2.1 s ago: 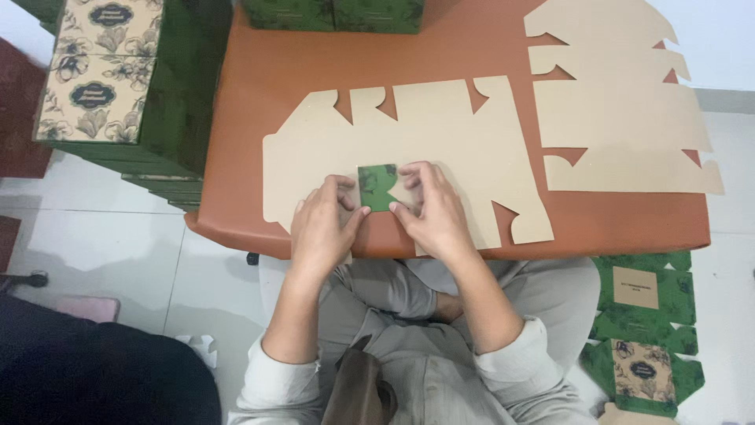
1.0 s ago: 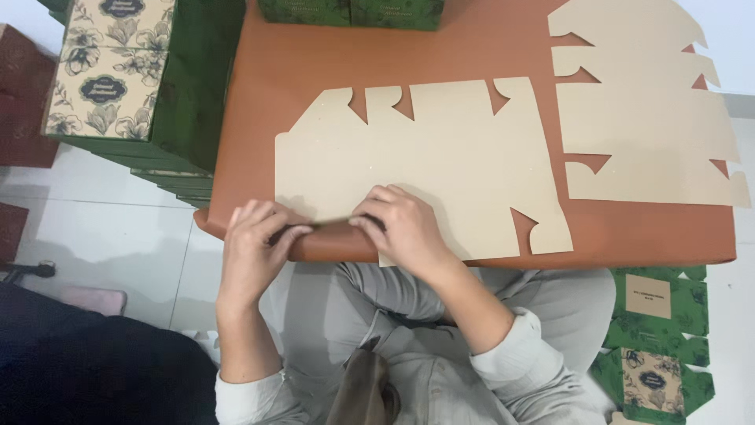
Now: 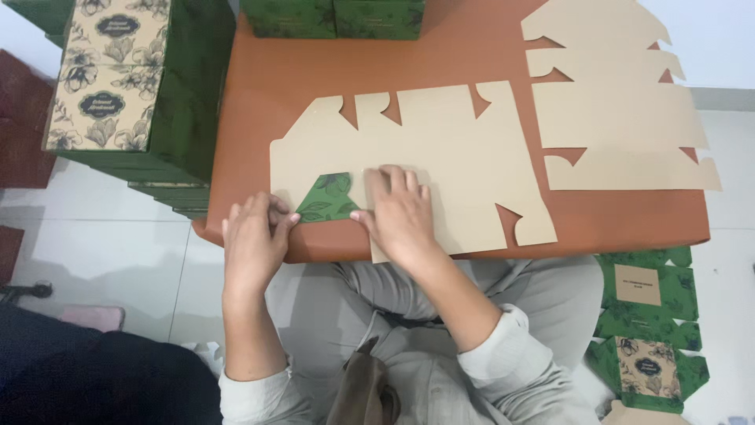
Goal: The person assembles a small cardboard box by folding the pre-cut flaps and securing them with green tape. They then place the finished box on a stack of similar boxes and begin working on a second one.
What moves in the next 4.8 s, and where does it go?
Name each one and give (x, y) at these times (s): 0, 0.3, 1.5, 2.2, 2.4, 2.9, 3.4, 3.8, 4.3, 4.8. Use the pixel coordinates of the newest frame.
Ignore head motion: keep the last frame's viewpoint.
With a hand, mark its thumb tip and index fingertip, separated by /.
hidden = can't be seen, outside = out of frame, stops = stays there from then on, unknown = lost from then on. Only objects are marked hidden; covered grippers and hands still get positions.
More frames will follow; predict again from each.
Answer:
die-cut cardboard box blank with green floral print: (408, 169) (407, 169) (400, 241) (386, 168) (390, 168) (385, 164) stops
left hand: (297, 218)/(284, 214) (294, 215)/(281, 190) (235, 369)/(223, 358) (409, 269)/(409, 207) (430, 285)/(421, 213) (442, 229)/(433, 200) (430, 206)/(420, 200) (428, 203)/(420, 200) (401, 271)/(403, 201) (375, 217)/(383, 212)
right hand: (357, 216)/(369, 174) (430, 237)/(436, 200) (490, 300)/(475, 289) (464, 271)/(465, 210) (457, 262)/(462, 218) (472, 204)/(478, 210) (463, 198)/(489, 170) (472, 204)/(495, 165) (510, 202)/(499, 169) (410, 229)/(409, 209)

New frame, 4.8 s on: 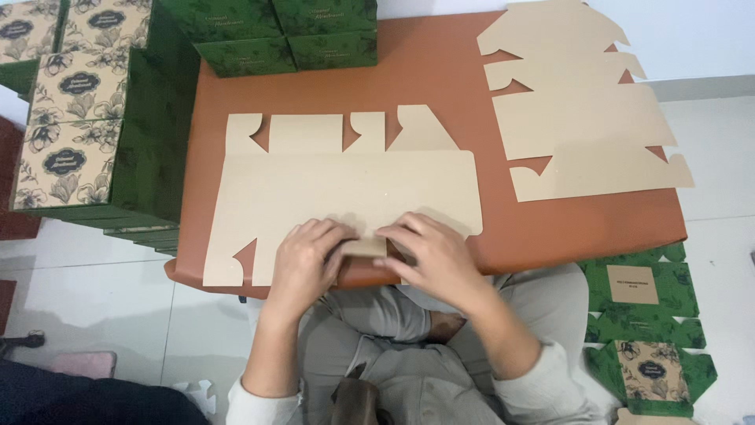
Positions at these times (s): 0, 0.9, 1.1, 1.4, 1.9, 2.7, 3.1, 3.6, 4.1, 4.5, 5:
die-cut cardboard box blank with green floral print: (347, 194) (346, 196) (348, 196) (393, 198) (400, 199) stops
left hand: (348, 247)/(355, 242) (340, 235)/(337, 230) (347, 272)/(335, 224) (346, 300)/(360, 242) (327, 261)/(335, 254) (326, 244)/(312, 217) (324, 247)/(312, 215) (317, 270)/(300, 217) (277, 265)/(278, 263) (281, 250)/(266, 254) (279, 251)/(260, 252)
right hand: (382, 258)/(380, 238) (384, 237)/(388, 181) (383, 237)/(383, 196) (452, 239)/(423, 239) (393, 255)/(378, 244) (343, 233)/(361, 175) (331, 238)/(356, 184) (391, 231)/(397, 177) (309, 275)/(307, 253) (302, 249)/(304, 234) (308, 247)/(307, 204)

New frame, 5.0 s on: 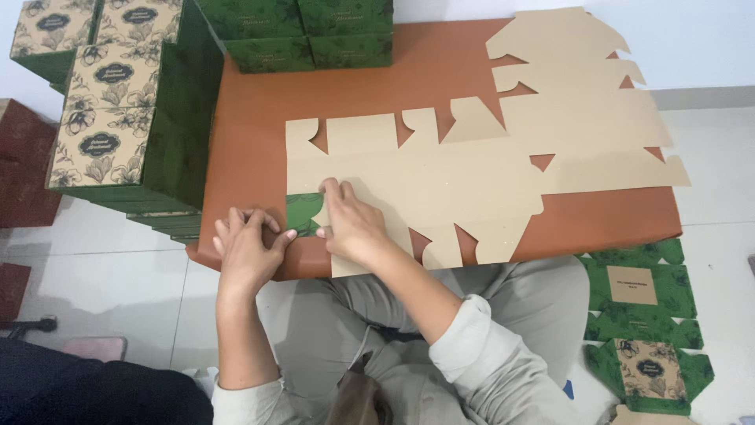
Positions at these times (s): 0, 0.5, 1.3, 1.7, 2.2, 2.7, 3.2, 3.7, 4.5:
die-cut cardboard box blank with green floral print: (409, 187) (405, 192) (347, 183) (353, 198) (418, 177) (417, 174) (412, 166) (408, 164) (412, 195)
left hand: (293, 235)/(275, 235) (280, 235)/(283, 232) (384, 317)/(371, 282) (373, 309)/(381, 291) (406, 276)/(416, 272) (406, 284)/(398, 277) (397, 265)/(397, 262) (396, 270)/(401, 256) (359, 268)/(387, 252)
right hand: (321, 232)/(322, 191) (543, 216)/(513, 186) (430, 254)/(430, 252) (432, 293)/(423, 290) (461, 280)/(456, 286) (450, 275)/(446, 278) (440, 280)/(435, 261) (442, 264)/(437, 255) (455, 277)/(449, 275)

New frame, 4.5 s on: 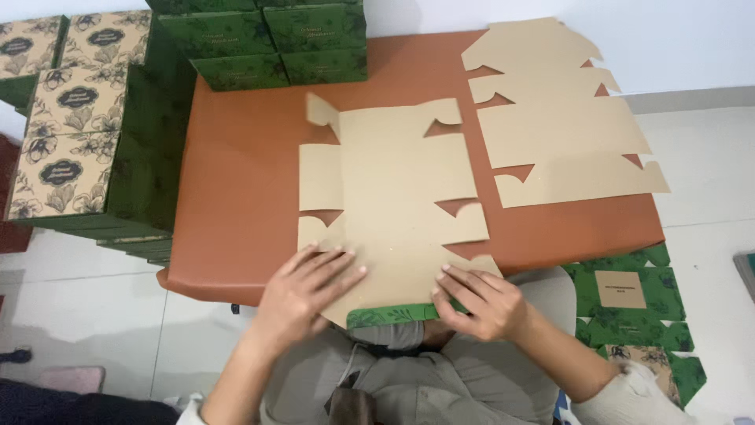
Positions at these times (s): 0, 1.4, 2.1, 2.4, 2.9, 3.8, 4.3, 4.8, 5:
die-cut cardboard box blank with green floral print: (388, 213) (385, 191) (384, 187) (384, 188) (354, 218) (370, 228) (360, 222) (374, 189) (373, 181)
left hand: (337, 289)/(365, 273) (377, 271)/(376, 244) (368, 275)/(369, 246) (374, 282)/(368, 247) (307, 291)/(313, 268) (304, 244)/(298, 196) (269, 161)/(244, 137) (355, 300)/(359, 279) (347, 262)/(342, 250)
right hand: (435, 296)/(429, 294) (394, 194)/(395, 174) (421, 246)/(420, 210) (437, 242)/(456, 189) (446, 249)/(432, 226) (353, 331)/(353, 311) (438, 288)/(406, 270) (410, 275)/(404, 270) (409, 248)/(418, 235)

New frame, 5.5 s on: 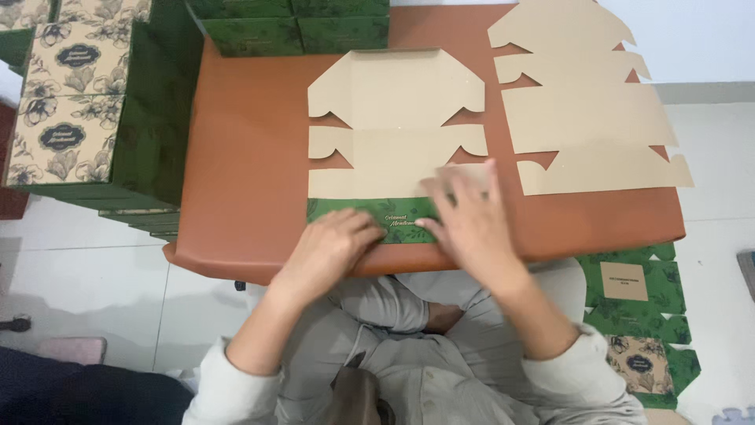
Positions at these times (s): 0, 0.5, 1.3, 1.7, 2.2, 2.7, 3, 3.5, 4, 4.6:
die-cut cardboard box blank with green floral print: (399, 158) (402, 157) (403, 204) (403, 174) (402, 173) (402, 170) (402, 165) (399, 170) (400, 168) (402, 184)
left hand: (369, 243)/(378, 232) (380, 267)/(384, 238) (359, 233)/(376, 216) (292, 182)/(342, 165) (344, 201)/(310, 168) (376, 208)/(372, 172) (376, 209)/(370, 173) (380, 216)/(370, 176) (379, 216)/(364, 174) (356, 226)/(327, 156)
right hand: (419, 227)/(421, 188) (414, 275)/(427, 230) (469, 265)/(431, 244) (439, 175)/(421, 164) (426, 166)/(428, 139) (394, 206)/(404, 166) (401, 208)/(403, 170) (444, 210)/(438, 173) (394, 185)/(404, 151) (395, 184)/(374, 142)

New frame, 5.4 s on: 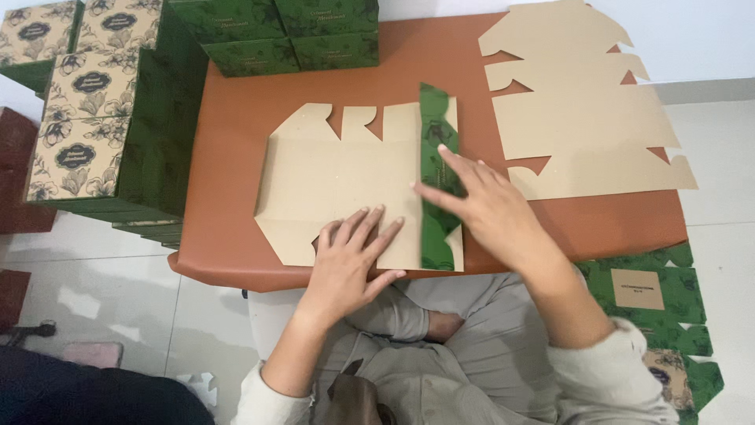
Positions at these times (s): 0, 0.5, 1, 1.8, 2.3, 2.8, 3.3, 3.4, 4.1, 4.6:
die-cut cardboard box blank with green floral print: (363, 187) (366, 182) (390, 178) (386, 175) (382, 178) (378, 174) (381, 173) (381, 173) (376, 176) (375, 179)
left hand: (404, 276)/(401, 222) (395, 261)/(401, 212) (387, 259)/(392, 209) (369, 221)/(375, 220) (376, 224)/(373, 221) (397, 224)/(395, 206) (396, 225)/(388, 221) (396, 224)/(388, 221) (399, 219)/(398, 215) (402, 228)/(401, 224)
right hand: (466, 207)/(420, 192) (466, 225)/(430, 216) (526, 213)/(498, 210) (438, 232)/(438, 232) (514, 223)/(497, 188) (445, 237)/(449, 234) (445, 224)/(461, 228) (443, 224)/(458, 228) (438, 234)/(455, 236) (435, 229)/(443, 230)

